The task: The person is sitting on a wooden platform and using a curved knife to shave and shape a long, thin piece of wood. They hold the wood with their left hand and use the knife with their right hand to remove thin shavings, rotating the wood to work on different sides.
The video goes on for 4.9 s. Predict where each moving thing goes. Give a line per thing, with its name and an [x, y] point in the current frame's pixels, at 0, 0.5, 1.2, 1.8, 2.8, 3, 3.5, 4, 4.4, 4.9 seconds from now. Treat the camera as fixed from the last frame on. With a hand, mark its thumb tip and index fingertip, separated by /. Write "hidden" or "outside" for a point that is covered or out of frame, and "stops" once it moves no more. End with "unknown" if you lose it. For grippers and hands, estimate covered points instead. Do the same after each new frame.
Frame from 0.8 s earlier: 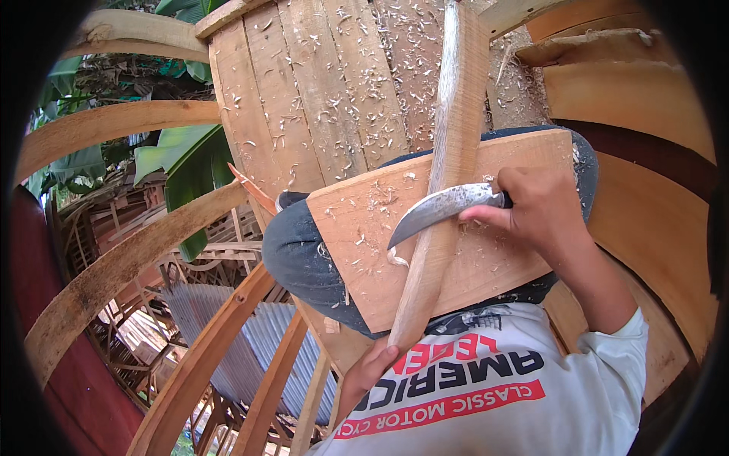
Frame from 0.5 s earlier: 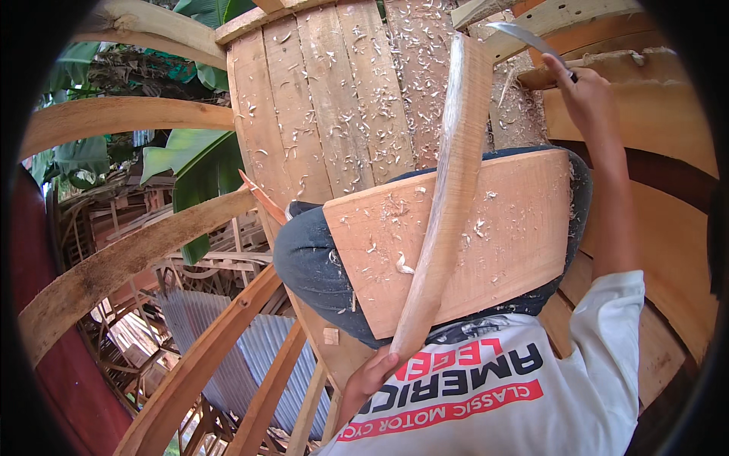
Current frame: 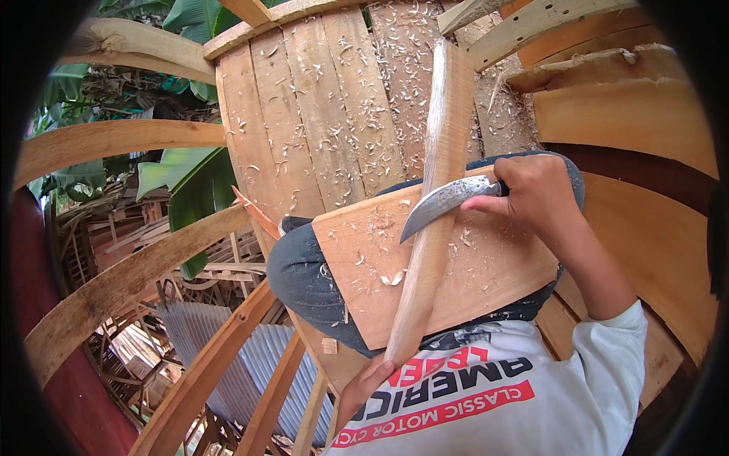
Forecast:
curved knife: [458, 193] [537, 87] [509, 94] [445, 263] [580, 73] [484, 228] [513, 158] [471, 237] [481, 194] [511, 105]
long thin piece of wood: [437, 222] [441, 204] [452, 197] [444, 200] [454, 209] [453, 201] [446, 206] [438, 204] [435, 216] [438, 207]
left hand: [388, 359]/[401, 353] [392, 357]/[408, 351] [397, 359]/[407, 340] [395, 360]/[409, 351] [403, 364]/[409, 348] [405, 361]/[409, 342] [408, 362]/[411, 350] stops
right hand: [463, 210]/[510, 188] [543, 112]/[566, 131] [523, 107]/[553, 129] [459, 280]/[503, 254] [572, 97]/[593, 126] [507, 227]/[540, 211] [533, 174]/[553, 176] [484, 256]/[519, 234] [490, 216]/[528, 190] [532, 133]/[559, 149]

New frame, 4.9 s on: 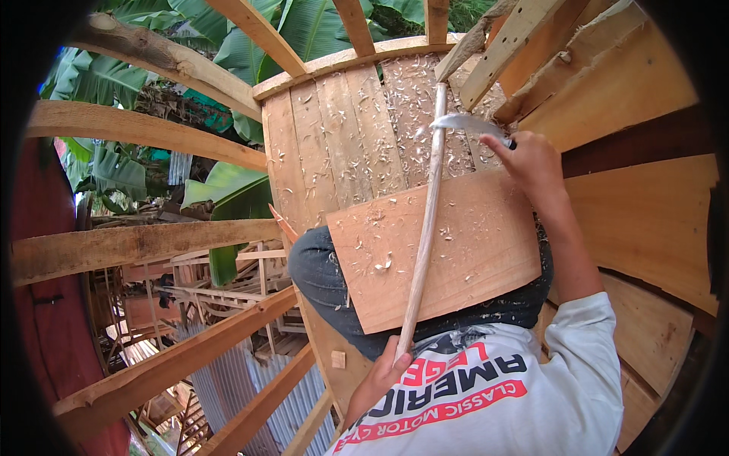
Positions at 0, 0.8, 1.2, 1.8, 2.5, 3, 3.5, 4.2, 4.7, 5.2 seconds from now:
curved knife: [475, 125] [461, 218] [471, 183] [451, 203] [404, 278] [475, 226] [511, 250] [437, 295] [448, 280] [509, 167]
long thin piece of wood: [429, 218] [447, 213] [447, 225] [443, 226] [418, 232] [423, 205] [509, 187] [425, 249] [431, 250] [435, 255]
left hand: [407, 353]/[410, 349] [415, 357]/[406, 344] [418, 355]/[408, 342] [410, 356]/[408, 344] [384, 347]/[411, 345] [419, 370]/[424, 333] [481, 366]/[497, 317] [432, 364]/[451, 337] [436, 350]/[457, 330] [434, 360]/[455, 341]
right hand: [491, 142]/[525, 156] [468, 233]/[509, 220] [474, 200]/[517, 188] [465, 214]/[502, 211] [428, 302]/[444, 290] [489, 265]/[471, 276] [523, 273]/[515, 284] [462, 304]/[480, 298] [459, 288]/[490, 273] [513, 190]/[542, 202]

